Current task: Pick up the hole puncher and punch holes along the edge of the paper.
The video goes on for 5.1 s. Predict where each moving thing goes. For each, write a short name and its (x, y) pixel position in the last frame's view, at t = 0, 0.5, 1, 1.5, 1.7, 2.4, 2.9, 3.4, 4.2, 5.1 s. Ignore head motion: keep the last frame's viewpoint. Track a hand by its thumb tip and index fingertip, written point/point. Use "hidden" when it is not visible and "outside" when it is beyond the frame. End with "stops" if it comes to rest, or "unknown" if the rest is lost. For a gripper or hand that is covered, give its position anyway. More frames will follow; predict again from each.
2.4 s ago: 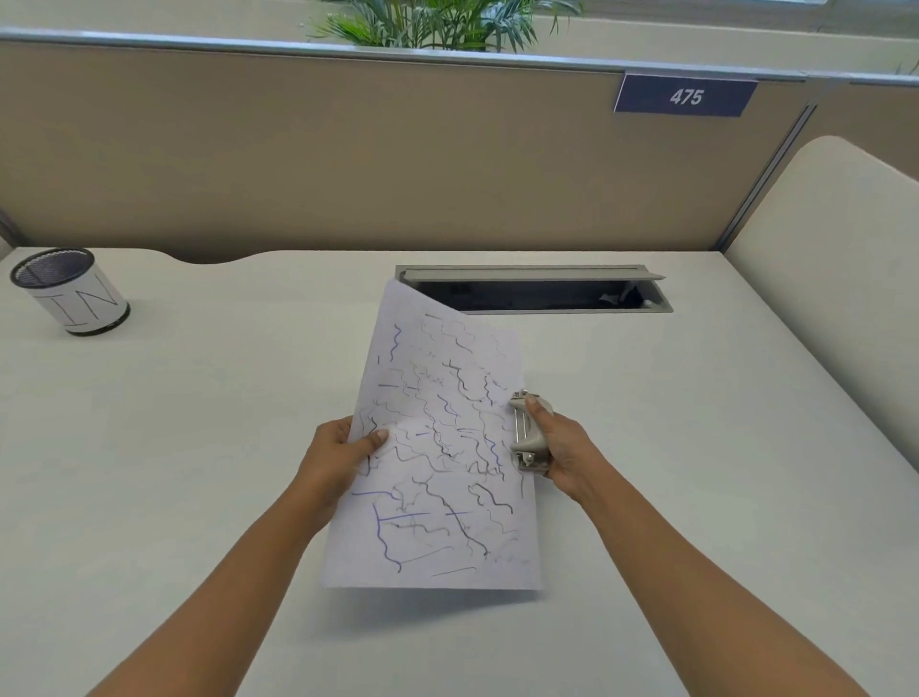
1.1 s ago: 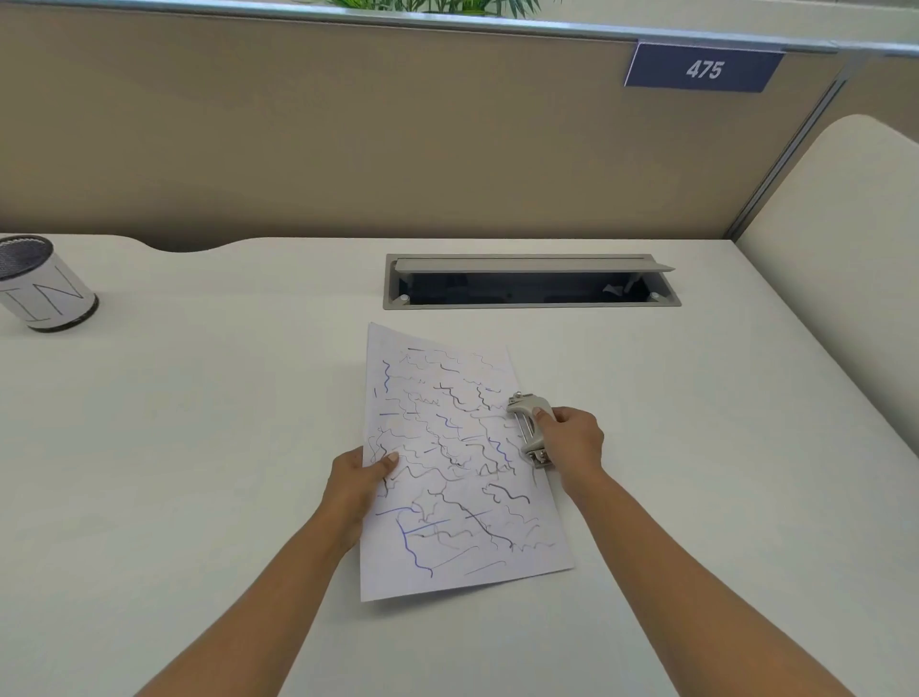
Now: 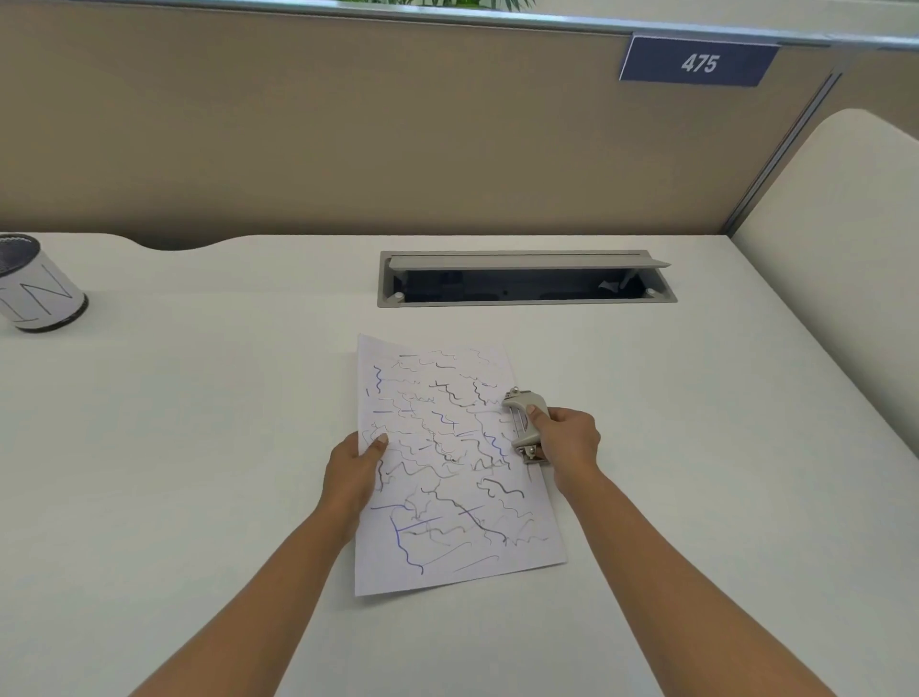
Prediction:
left hand: (382, 431)/(387, 428) (385, 423)/(385, 426) (354, 431)/(351, 423) (350, 444)/(356, 428) (356, 446)/(359, 432) (367, 442)/(346, 417) (435, 443)/(404, 404) (444, 452)/(416, 407) (440, 451)/(416, 409) (438, 445)/(413, 400)
right hand: (530, 408)/(529, 415) (531, 407)/(529, 415) (531, 407)/(528, 416) (531, 407)/(527, 416) (531, 407)/(528, 416) (531, 407)/(527, 416) (531, 406)/(528, 417) (530, 408)/(527, 419) (557, 381)/(550, 411) (541, 363)/(545, 391)

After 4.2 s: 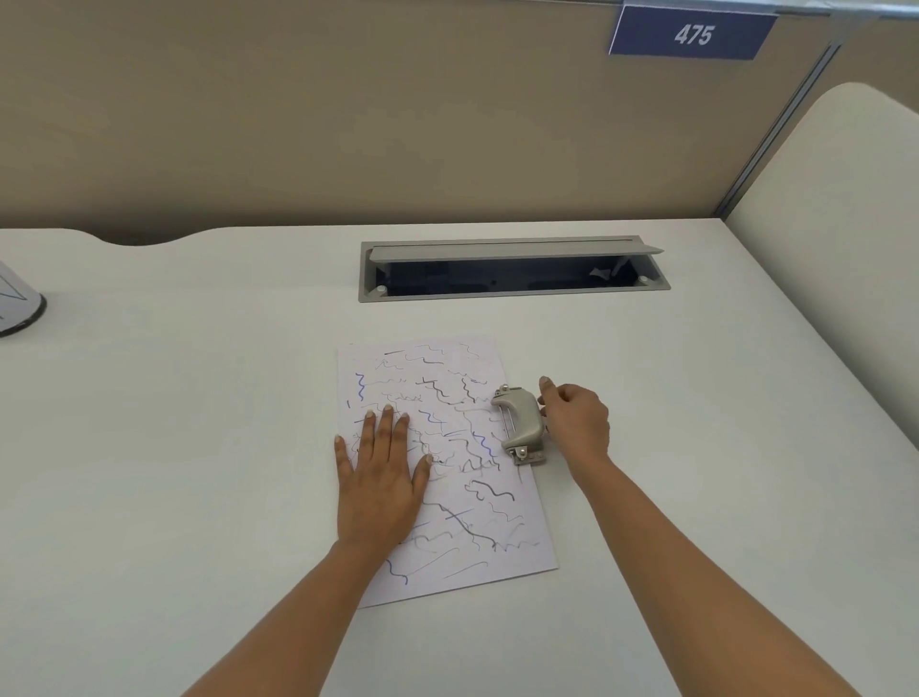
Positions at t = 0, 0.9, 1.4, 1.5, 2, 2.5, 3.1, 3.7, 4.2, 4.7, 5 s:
right hand: (547, 377)/(541, 408) (531, 358)/(536, 386) (543, 363)/(538, 385) (543, 364)/(538, 385) stops

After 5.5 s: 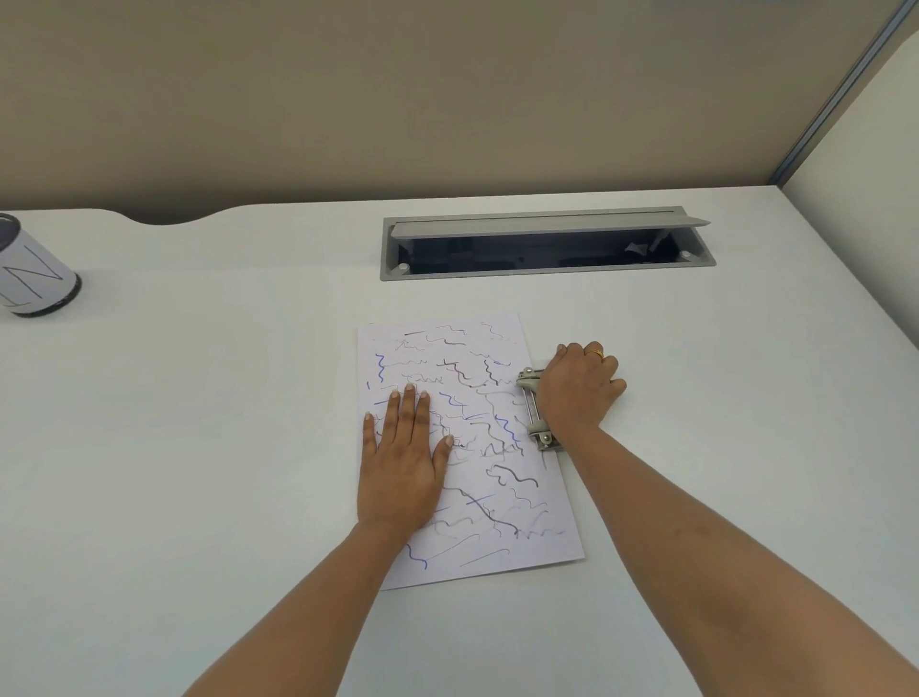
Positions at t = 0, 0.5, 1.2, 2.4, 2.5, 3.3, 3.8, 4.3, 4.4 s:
left hand: (446, 433)/(418, 386) (444, 434)/(417, 386) (444, 434)/(417, 387) (391, 386)/(362, 383) (381, 386)/(352, 388) (366, 377)/(366, 395) (374, 382)/(371, 396) (390, 406)/(394, 402) (387, 414)/(393, 397)
right hand: (570, 351)/(572, 365) (565, 346)/(569, 361) (546, 346)/(555, 373) (516, 412)/(560, 387) stops

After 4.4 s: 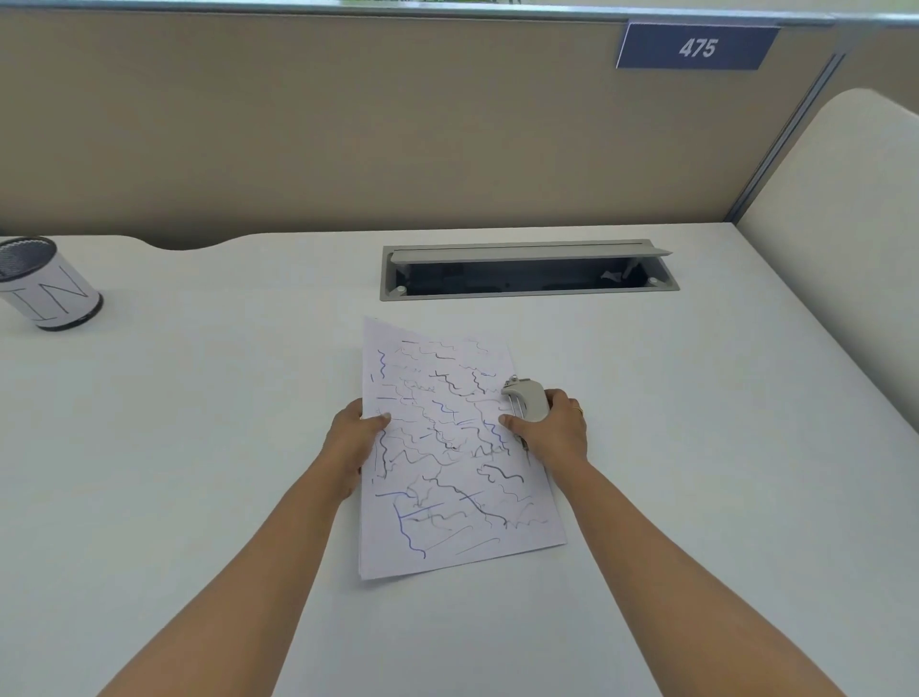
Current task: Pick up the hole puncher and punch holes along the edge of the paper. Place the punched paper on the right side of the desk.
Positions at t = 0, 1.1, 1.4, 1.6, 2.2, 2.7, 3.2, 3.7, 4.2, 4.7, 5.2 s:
white scribbled paper: (451, 443) (429, 430) (428, 409) (432, 396) (411, 373) (406, 395) (405, 395) (410, 385) (347, 341) (407, 358) (406, 410)
gray metal hole puncher: (527, 402) (583, 407) (593, 413) stops
left hand: (386, 415)/(392, 401) (364, 406)/(374, 385) (363, 392)/(371, 369) (364, 388)/(375, 360) (330, 405)/(336, 367) (345, 432)/(347, 398) (345, 426)/(344, 399) (343, 406)/(345, 389) (301, 389)/(298, 358) (256, 402)/(243, 366) (294, 449)/(291, 420)
right hand: (501, 415)/(539, 396) (581, 392)/(594, 402) (544, 390)/(552, 386) (504, 396)/(496, 391) (494, 392)/(484, 373) (478, 423)/(473, 400) (479, 416)/(477, 397) (487, 427)/(481, 411) (502, 427)/(492, 400) (523, 412)/(527, 383) (523, 422)/(522, 394)

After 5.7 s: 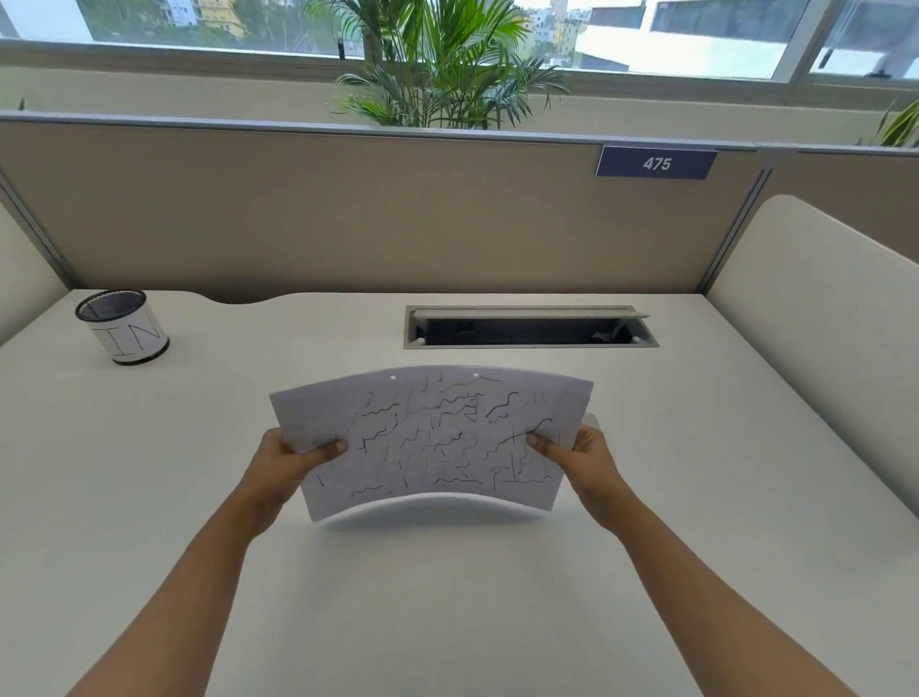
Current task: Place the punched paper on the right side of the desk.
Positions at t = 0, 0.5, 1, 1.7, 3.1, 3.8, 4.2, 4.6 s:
white scribbled paper: (434, 434) (431, 426) (436, 391) (452, 399) (387, 368) (427, 428) (429, 448) (427, 442)
left hand: (346, 444)/(344, 418) (336, 432)/(339, 414) (363, 440)/(359, 417) (383, 438)/(388, 425) (343, 408)/(344, 388) (322, 457)/(318, 430) (334, 477)/(331, 454) (333, 467)/(330, 441)
right hand: (527, 438)/(525, 418) (549, 446)/(543, 429) (501, 438)/(494, 420) (506, 421)/(510, 407) (510, 451)/(500, 435) (537, 431)/(532, 419) (532, 446)/(523, 435) (534, 443)/(526, 428)

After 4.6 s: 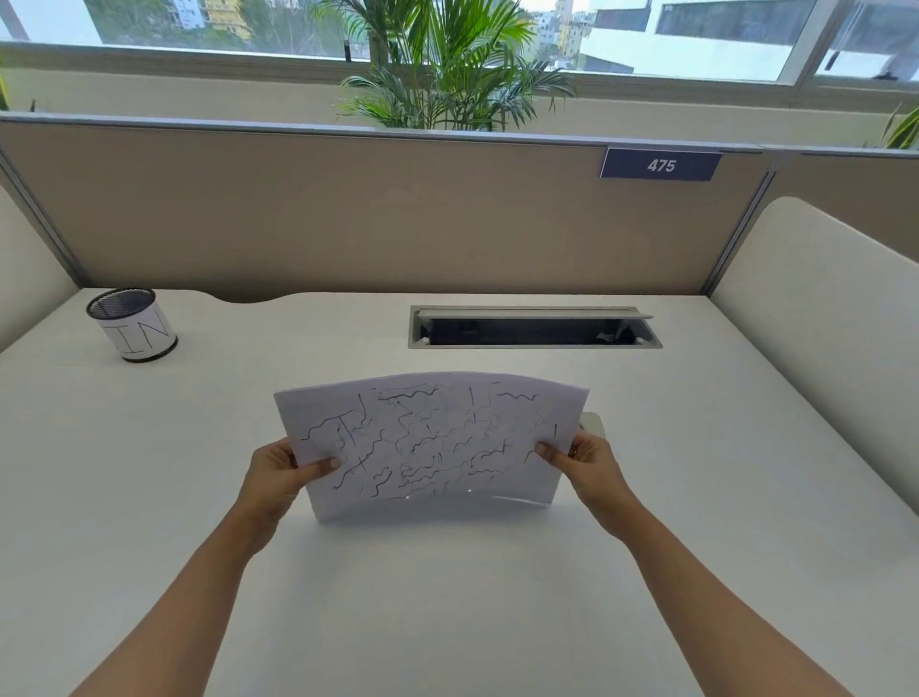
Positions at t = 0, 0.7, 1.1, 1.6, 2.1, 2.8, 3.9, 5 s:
white scribbled paper: (432, 440) (439, 438) (436, 435) (447, 433) (477, 386) (595, 403) (748, 404) (743, 401)
left hand: (339, 463)/(337, 437) (344, 438)/(337, 409) (415, 410)/(408, 322) (421, 382)/(423, 393) (417, 363)/(424, 375) (519, 381)/(537, 386) (703, 397)/(693, 390) (693, 392)/(691, 387)
right hand: (537, 441)/(530, 427) (537, 439)/(530, 424) (534, 419)/(528, 412) (553, 398)/(552, 380) (581, 420)/(553, 419) (678, 443)/(667, 418) (818, 418)/(813, 403) (807, 416)/(806, 412)

